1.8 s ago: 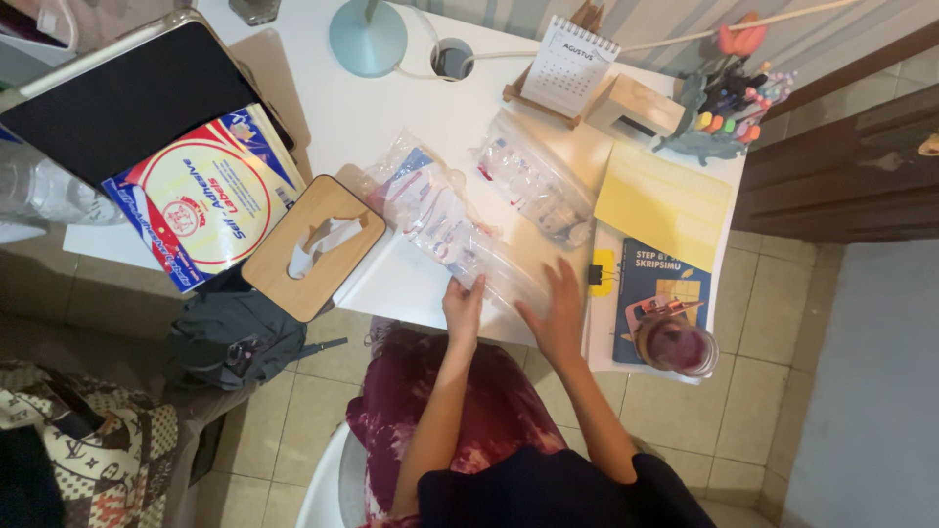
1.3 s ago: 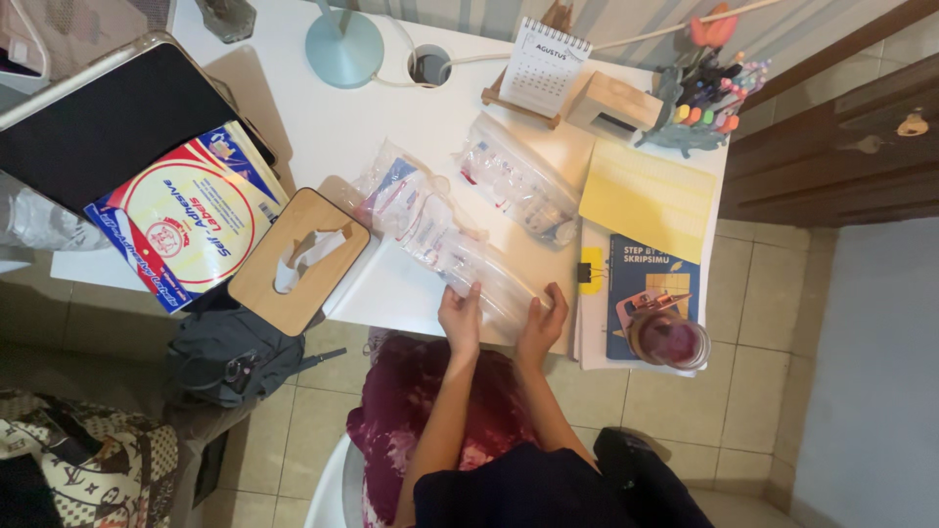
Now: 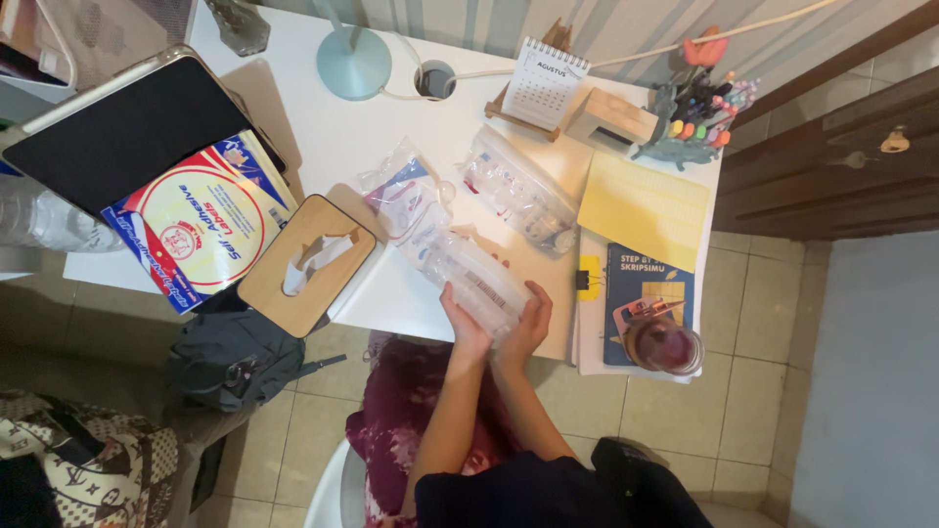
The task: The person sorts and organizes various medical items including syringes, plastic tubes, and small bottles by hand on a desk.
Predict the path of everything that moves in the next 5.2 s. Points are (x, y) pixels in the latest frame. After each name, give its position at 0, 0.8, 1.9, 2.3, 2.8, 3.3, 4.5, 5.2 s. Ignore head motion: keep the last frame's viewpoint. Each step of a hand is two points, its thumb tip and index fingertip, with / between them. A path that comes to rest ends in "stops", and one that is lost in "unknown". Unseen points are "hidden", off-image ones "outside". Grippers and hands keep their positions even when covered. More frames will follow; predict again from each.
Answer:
clear plastic bag of medical supplies: (411, 205) (406, 204) (424, 201) (416, 201) (419, 207) (411, 206) (395, 200) (389, 214)
long translucent plastic case: (478, 285) (465, 280) (456, 279) (447, 283) (443, 290) (448, 289) (453, 258) (468, 250)
left hand: (446, 282)/(478, 255) (431, 282)/(458, 261) (414, 274)/(448, 255) (397, 280)/(436, 259) (411, 271)/(440, 256) (420, 275)/(446, 260) (414, 256)/(438, 229) (436, 265)/(439, 254)
right hand: (534, 298)/(530, 283) (463, 239)/(454, 221) (469, 253)/(464, 249) (453, 266)/(441, 254) (448, 283)/(423, 258) (438, 270)/(434, 267) (496, 280)/(492, 268) (496, 253)/(528, 253)

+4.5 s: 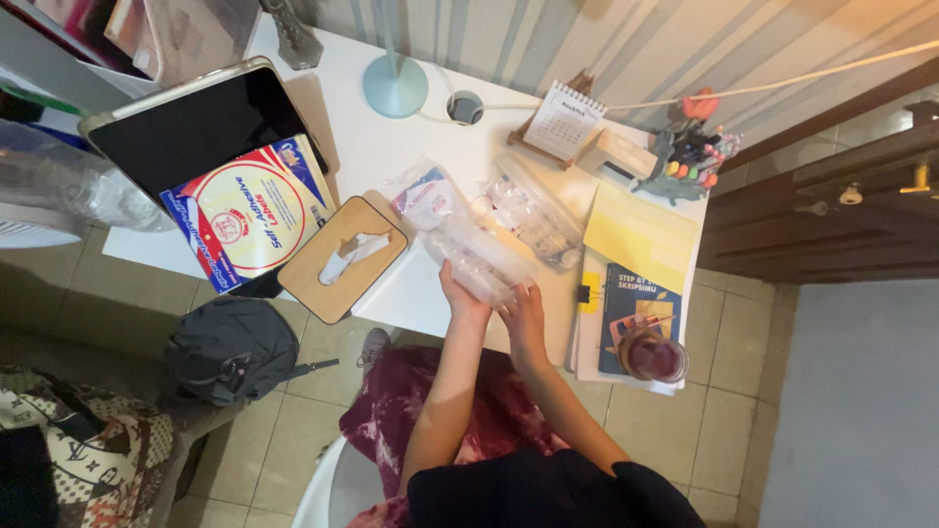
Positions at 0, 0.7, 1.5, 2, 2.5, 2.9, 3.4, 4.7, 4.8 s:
clear plastic bag of medical supplies: (434, 208) (424, 221) (419, 215) (416, 201) (424, 198) (426, 202) (400, 226) (462, 342) (473, 358)
long translucent plastic case: (481, 265) (493, 261) (485, 265) (487, 256) (492, 253) (495, 254) (503, 218) (547, 264) (542, 262)
left hand: (444, 261)/(466, 239) (463, 271)/(462, 263) (473, 275)/(467, 284) (473, 263)/(467, 248) (471, 255)/(473, 240) (474, 248)/(473, 232) (465, 212)/(462, 211) (512, 297)/(508, 259) (508, 295)/(500, 261)
right hand: (522, 287)/(517, 277) (521, 264)/(547, 268) (509, 272)/(532, 272) (499, 270)/(525, 269) (494, 268)/(523, 263) (492, 265)/(524, 256) (494, 246)/(550, 178) (574, 327)/(581, 194) (575, 325)/(572, 196)

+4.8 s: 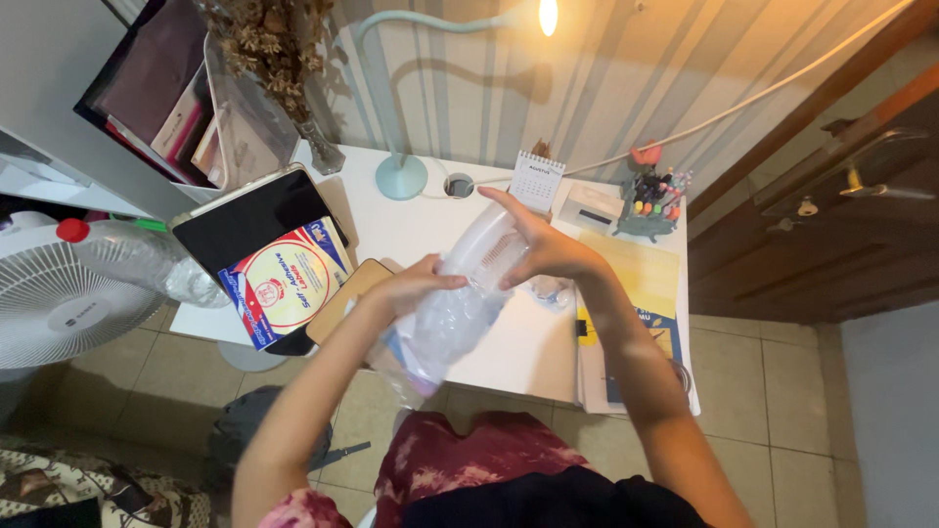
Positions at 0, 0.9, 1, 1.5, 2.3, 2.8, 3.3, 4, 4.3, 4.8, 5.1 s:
clear plastic bag of medical supplies: (437, 334) (479, 284) (477, 287) (481, 285) (481, 282) (488, 290) (475, 296) (466, 310) (458, 314) (475, 329) (480, 335)
long translucent plastic case: (484, 249) (444, 251) (440, 248) (435, 249) (441, 248) (444, 244) (442, 246) (450, 256) (459, 259) (515, 283) (528, 293)
left hand: (465, 285)/(464, 267) (470, 286)/(461, 250) (467, 281)/(460, 246) (466, 284)/(465, 242) (464, 290)/(464, 233) (466, 281)/(462, 231) (464, 273)/(461, 237) (462, 283)/(466, 252) (468, 277)/(471, 255) (510, 305)/(521, 295) (516, 322)/(525, 308)
right hand: (507, 285)/(486, 185) (514, 278)/(509, 261) (510, 276)/(506, 259) (504, 279)/(512, 272) (512, 267)/(510, 259) (508, 260)/(509, 250) (502, 261)/(505, 252) (485, 268)/(467, 211) (480, 274)/(477, 242) (521, 308)/(535, 280) (526, 322)/(539, 294)

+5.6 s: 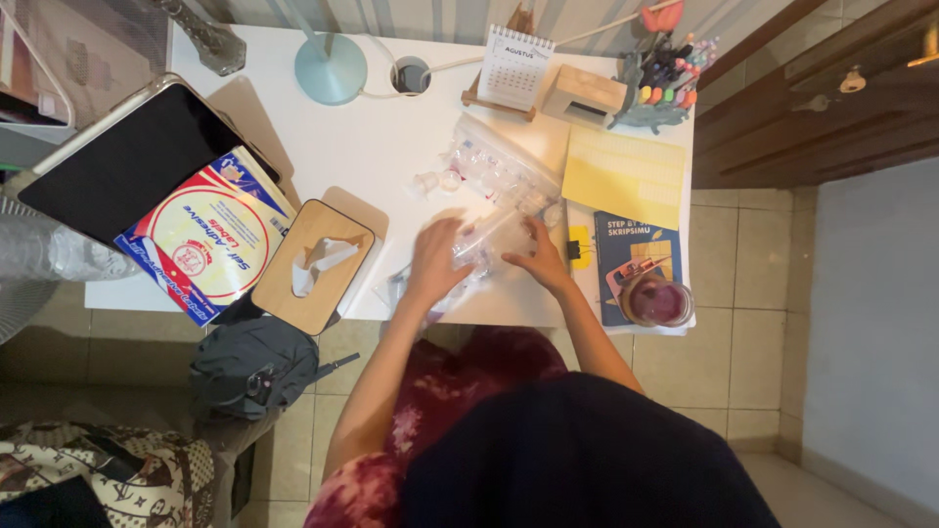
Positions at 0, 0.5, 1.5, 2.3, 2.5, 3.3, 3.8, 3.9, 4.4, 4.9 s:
clear plastic bag of medical supplies: (456, 274) (441, 273) (422, 274) (430, 271) (425, 272) (394, 267) (384, 254) (379, 249) (335, 244) (326, 241)
left hand: (473, 269)/(461, 224) (431, 316)/(389, 267) (390, 318)/(355, 278) (400, 280)/(381, 270) (392, 281)/(377, 266) (370, 269)/(353, 240) (368, 259)/(350, 228) (349, 249)/(322, 216) (298, 236)/(295, 205) (273, 223)/(278, 203)
right hand: (507, 259)/(527, 219) (508, 271)/(480, 223) (480, 282)/(461, 236) (481, 283)/(468, 251) (487, 280)/(477, 246) (448, 284)/(442, 245) (438, 265)/(442, 255) (438, 264)/(440, 257) (413, 246)/(417, 248) (406, 243)/(396, 229)

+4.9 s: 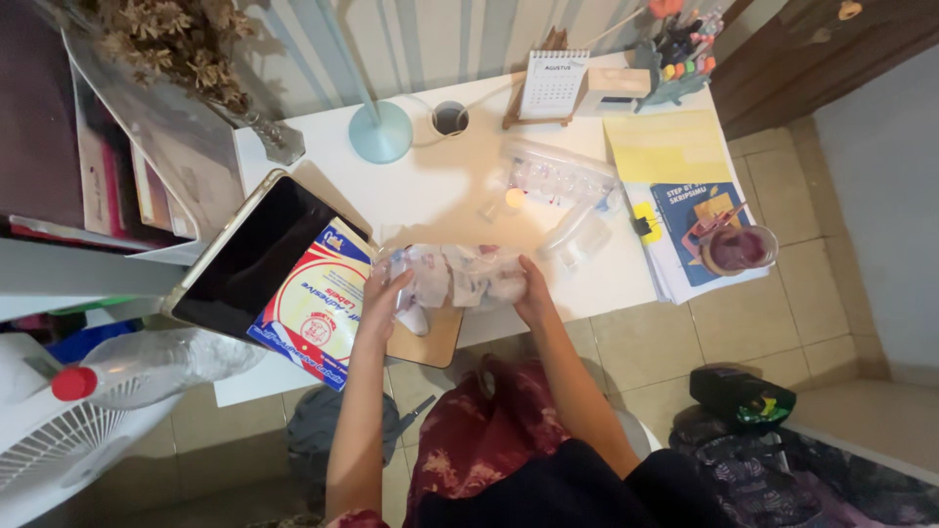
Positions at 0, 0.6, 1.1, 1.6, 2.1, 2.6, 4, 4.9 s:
clear plastic bag of medical supplies: (452, 277) (443, 277) (469, 247) (477, 239) (463, 237) (455, 230) (451, 244) (452, 240)
bunch of small translucent bottles: hidden hidden hidden hidden (521, 265) (522, 259) (509, 266) (490, 259)
left hand: (410, 273)/(403, 255) (408, 270)/(401, 248) (443, 236)/(439, 208) (467, 229)/(466, 200) (437, 225)/(437, 199) (412, 218)/(407, 191) (398, 226)/(406, 216) (416, 224)/(431, 219)
right hand: (521, 259)/(502, 250) (497, 262)/(487, 253) (532, 252)/(508, 244) (525, 258)/(506, 247) (536, 254)/(521, 240) (546, 255)/(528, 249) (512, 280)/(494, 249) (471, 271)/(474, 244)

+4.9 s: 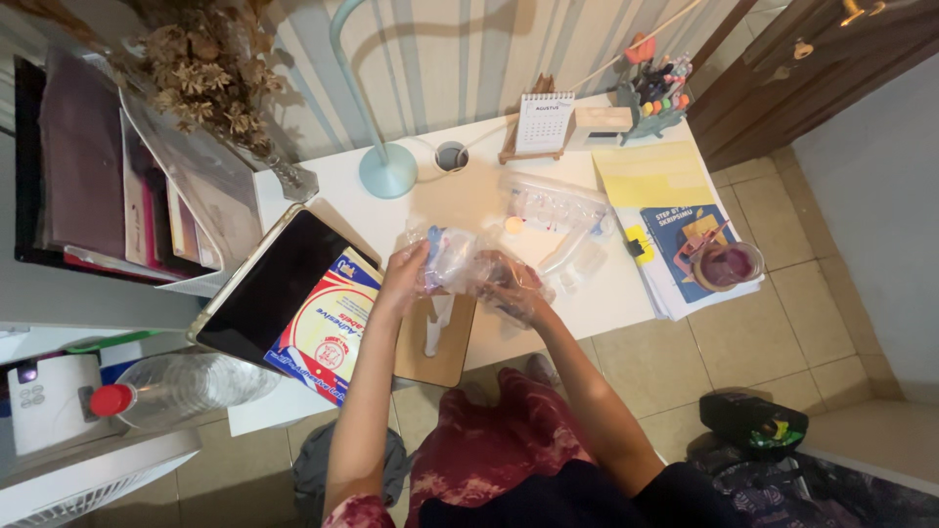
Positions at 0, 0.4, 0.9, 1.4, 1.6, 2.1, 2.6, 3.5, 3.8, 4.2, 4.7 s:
clear plastic bag of medical supplies: (458, 264) (441, 257) (419, 245) (430, 254) stops
bunch of small translucent bottles: (496, 276) (507, 268) (541, 260) (529, 255) (515, 261) (504, 277) (501, 336) (507, 326) (521, 323) (510, 329) (511, 323)
small clear plastic tube: hidden hidden hidden hidden hidden hidden (511, 297) (533, 296) (540, 299) (552, 280) (538, 287)
left hand: (426, 245)/(439, 241) (380, 236)/(391, 233) (360, 244)/(362, 239) (459, 261)/(432, 226) (521, 267)/(500, 241) (520, 280)/(509, 264) (519, 336)/(508, 326) (515, 318)/(509, 314) (526, 318)/(522, 310) (514, 334)/(509, 325) (514, 327)/(508, 315)
right hand: (479, 287)/(480, 262) (507, 277)/(503, 260) (553, 268)/(555, 252) (532, 274)/(537, 258) (523, 278)/(529, 258) (552, 285)/(546, 259) (514, 315)/(520, 284) (539, 308)/(537, 283) (542, 312)/(534, 288) (562, 279)/(565, 266) (545, 295)/(541, 273)

